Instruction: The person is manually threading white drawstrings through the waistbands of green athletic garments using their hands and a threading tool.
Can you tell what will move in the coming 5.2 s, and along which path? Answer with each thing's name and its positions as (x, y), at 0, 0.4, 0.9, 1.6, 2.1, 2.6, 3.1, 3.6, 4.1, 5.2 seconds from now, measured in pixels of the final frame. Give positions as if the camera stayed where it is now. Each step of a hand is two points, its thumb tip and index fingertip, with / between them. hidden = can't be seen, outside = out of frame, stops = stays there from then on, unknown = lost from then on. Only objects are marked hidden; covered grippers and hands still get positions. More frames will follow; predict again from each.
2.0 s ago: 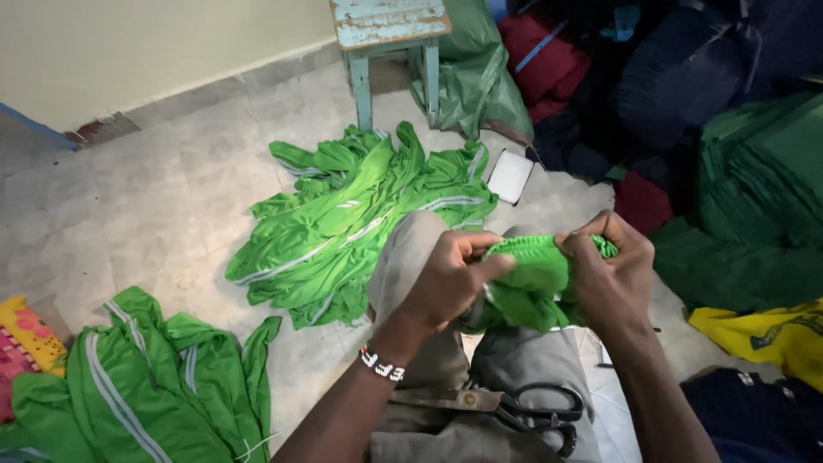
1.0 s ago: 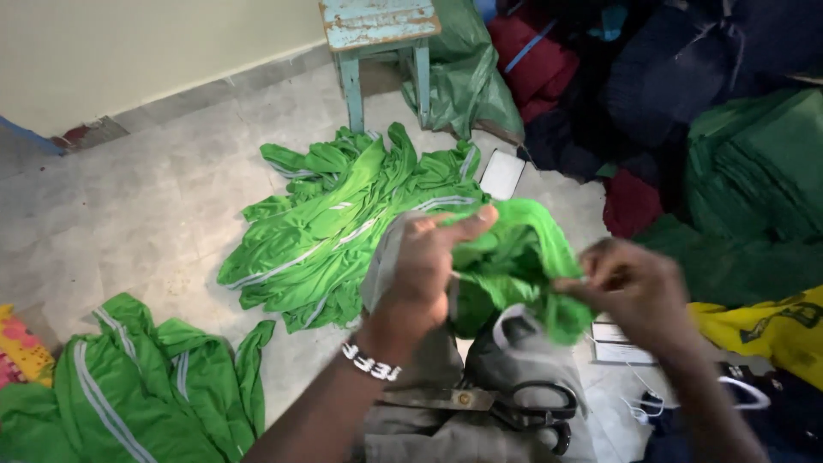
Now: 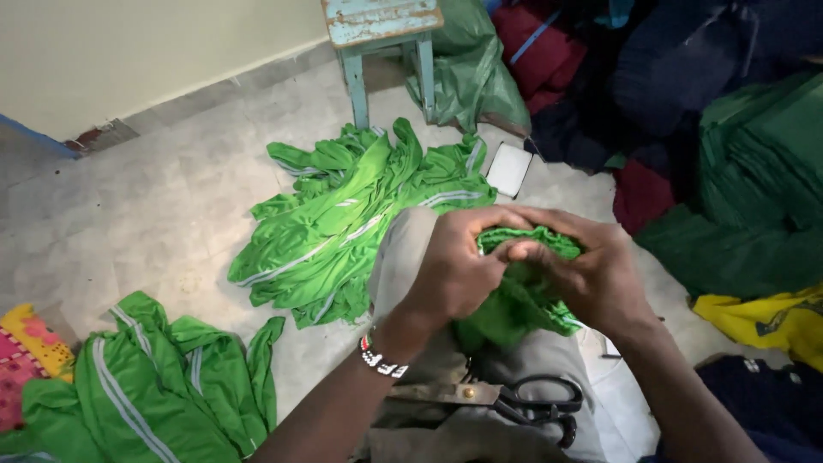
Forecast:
green shorts with white stripes: (525, 293) (507, 278) (547, 270) (527, 299) (528, 296) (481, 270) (548, 265) (561, 275) (537, 280) (539, 297)
white drawstring cord: (520, 325) (520, 325) (520, 325) (520, 325) (520, 325) (520, 325) (520, 325) (548, 320) (498, 310) (519, 304)
left hand: (514, 248)/(532, 233) (461, 253)/(472, 231) (509, 250)/(522, 218) (526, 270)/(528, 258) (515, 252)/(501, 269) (413, 222)/(406, 264) (508, 301)/(525, 329) (535, 245)/(539, 234) (492, 260)/(504, 237) (540, 233)/(532, 225)
right hand: (515, 248)/(511, 214) (557, 234)/(555, 237) (559, 231)/(569, 216) (524, 230)/(526, 239) (568, 257)/(552, 258) (671, 248)/(679, 234) (631, 241)/(636, 213) (567, 238)/(580, 210) (591, 234)/(585, 236) (559, 239)/(558, 249)

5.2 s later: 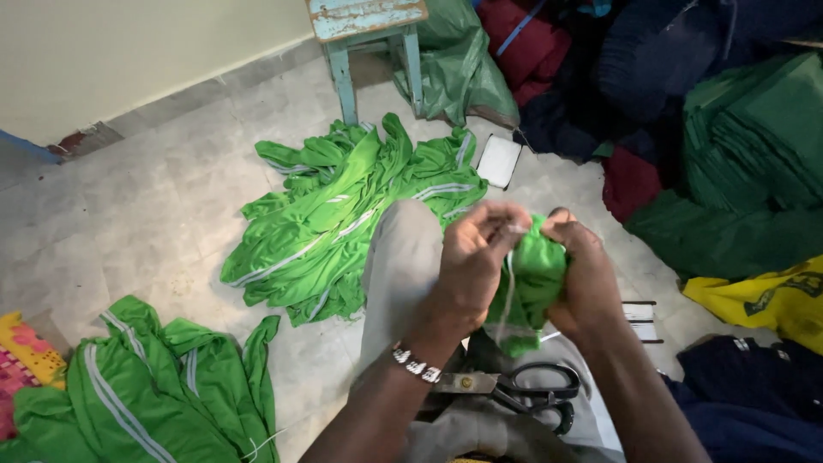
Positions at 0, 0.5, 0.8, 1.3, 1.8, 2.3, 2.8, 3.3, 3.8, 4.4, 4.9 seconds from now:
green shorts with white stripes: (530, 283) (506, 284) (514, 305) (542, 262) (499, 260) (485, 237) (509, 276) (501, 231) (480, 245) (544, 303) (503, 241)
black-handled tailor scissors: (486, 385) (486, 385) (486, 385) (486, 385) (486, 385) (486, 385) (486, 385) (486, 385) (486, 385) (486, 385) (450, 377)
white drawstring cord: (509, 289) (538, 327) (538, 327) (547, 326) (564, 232) (419, 251) (441, 263) (426, 263) (422, 245) (465, 294) (471, 236)
thin metal threading needle: hidden (523, 220) (569, 210) (636, 195) (597, 229) hidden hidden hidden hidden hidden hidden
left hand: (530, 219)/(522, 212) (494, 199)/(512, 218) (550, 228)/(550, 250) (526, 257)/(522, 271) (464, 231)/(455, 252) (562, 295)/(540, 293) (466, 209)/(476, 200) (465, 178)/(440, 170) (346, 182)/(354, 183) (416, 186)/(426, 194) (490, 201)/(494, 219)
right hand: (549, 225)/(549, 236) (535, 220)/(512, 221) (554, 228)/(529, 200) (630, 184)/(610, 201) (653, 207)/(656, 204) (591, 233)/(568, 238) (560, 281)/(592, 276) (547, 214)/(591, 207) (585, 320)/(596, 299) (728, 345)/(728, 333) (532, 409)/(512, 374)

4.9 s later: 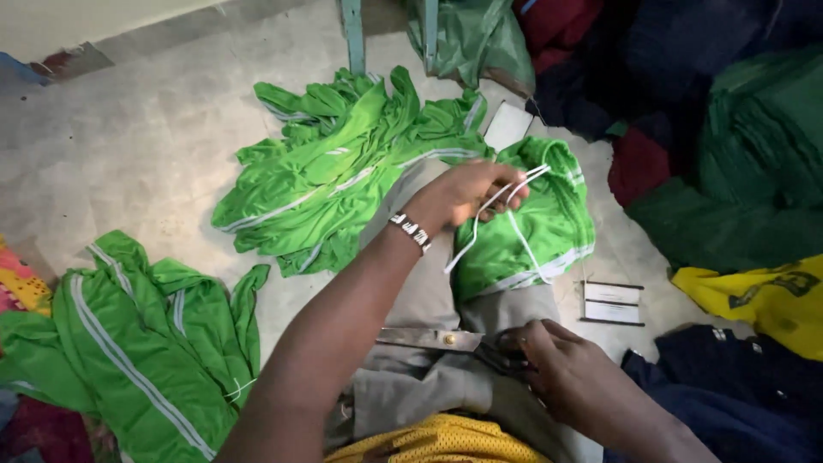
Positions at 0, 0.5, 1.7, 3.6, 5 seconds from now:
black-handled tailor scissors: (468, 343) (498, 334) (498, 343) stops
white drawstring cord: (495, 206) (405, 239) (464, 240) hidden (595, 184)
left hand: (519, 172)/(520, 191) (388, 198)/(396, 215) (458, 186)/(468, 195) (243, 335)/(243, 330) (566, 195)/(572, 197)
right hand: (537, 384)/(522, 348) (552, 403)/(541, 340) (568, 380)/(561, 349) unknown

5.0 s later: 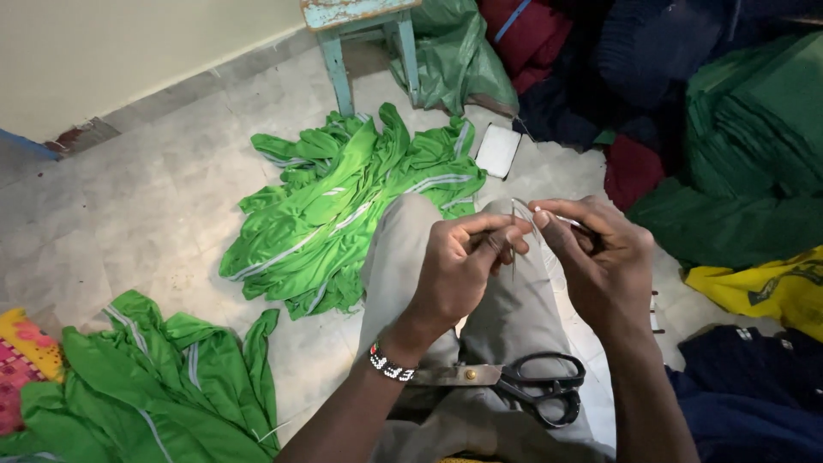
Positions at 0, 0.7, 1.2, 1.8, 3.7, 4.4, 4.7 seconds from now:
green shorts with white stripes: hidden hidden hidden hidden (293, 240) (275, 168) (350, 203)
white drawstring cord: (547, 215) (522, 225) (522, 222) (507, 214) hidden hidden (618, 276)
thin metal threading needle: (513, 244) (510, 232) (509, 234) (452, 222) hidden hidden hidden
left hand: (522, 228)/(528, 228) (521, 234)/(520, 254) (518, 234)/(504, 258) (469, 230)/(476, 216) (355, 256)/(352, 260) (216, 52)/(178, 13) (360, 253)/(369, 240)
right hand: (535, 217)/(535, 204) (533, 222)/(526, 218) (519, 229)/(523, 224) (669, 181)/(674, 180) unknown

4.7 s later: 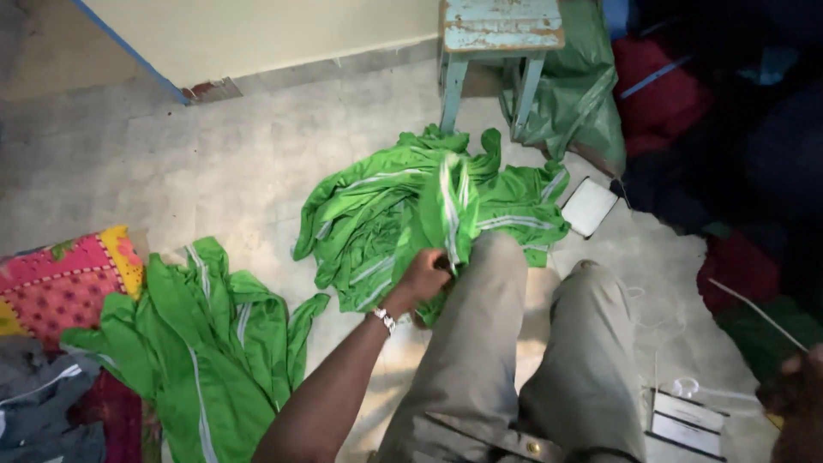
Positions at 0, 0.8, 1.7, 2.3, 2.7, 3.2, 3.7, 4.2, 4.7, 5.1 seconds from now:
green shorts with white stripes: (444, 225) (697, 215) (665, 381) (615, 381) (621, 376) (614, 377) (612, 366) (591, 372) (608, 362) (595, 351)
white drawstring cord: (701, 390) outside outside (748, 238) (768, 374) (743, 351) (719, 350) (685, 361) hidden hidden
thin metal threading needle: hidden hidden hidden hidden (698, 345) (681, 334) (686, 342) (661, 346) (669, 347) (675, 347)
left hand: (443, 276)/(454, 266) (725, 236)/(734, 165) (637, 385)/(750, 322) (653, 370)/(692, 349) (652, 361)/(716, 296) (656, 393)/(711, 323) (676, 363)/(721, 314) (601, 324)/(601, 308) (601, 324)/(599, 308) (588, 318)/(586, 304)
right hand: (807, 367)/(799, 365) (693, 290)/(768, 267) (803, 349)/outside (739, 306)/(743, 318) (776, 370)/(791, 437) (696, 340)/(703, 371) (650, 342)/(701, 347) (625, 335)/(627, 333) (664, 325)/(652, 346) (623, 322)/(624, 325)

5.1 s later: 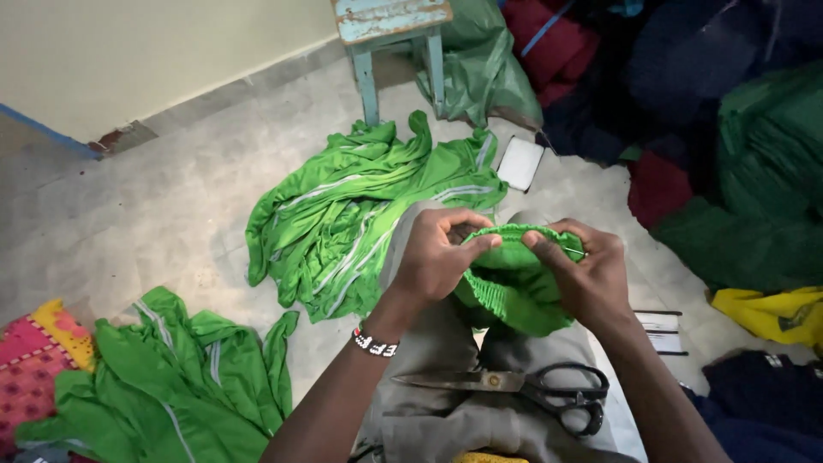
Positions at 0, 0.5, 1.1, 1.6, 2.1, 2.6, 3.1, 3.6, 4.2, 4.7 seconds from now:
green shorts with white stripes: (521, 277) (510, 285) (500, 282) (501, 284) (526, 266) (526, 278) (540, 287) (550, 284) (551, 292) (560, 268)
white drawstring cord: hidden hidden hidden hidden (573, 280) hidden hidden hidden hidden (709, 264)
left hand: (500, 246)/(496, 235) (491, 261)/(504, 237) (487, 255)/(484, 245) (511, 255)/(479, 268) (517, 228)/(517, 228) (508, 249)/(534, 222) (536, 253)/(540, 257) (531, 264)/(529, 269) (558, 252)/(543, 270) (537, 240)/(539, 269)
right hand: (529, 242)/(532, 245) (508, 251)/(515, 239) (527, 241)/(537, 251) (577, 231)/(510, 246) (601, 259)/(617, 224) (526, 237)/(528, 216) (522, 250)/(523, 233) (574, 239)/(581, 246) (630, 224)/(579, 257) (614, 249)/(633, 246)

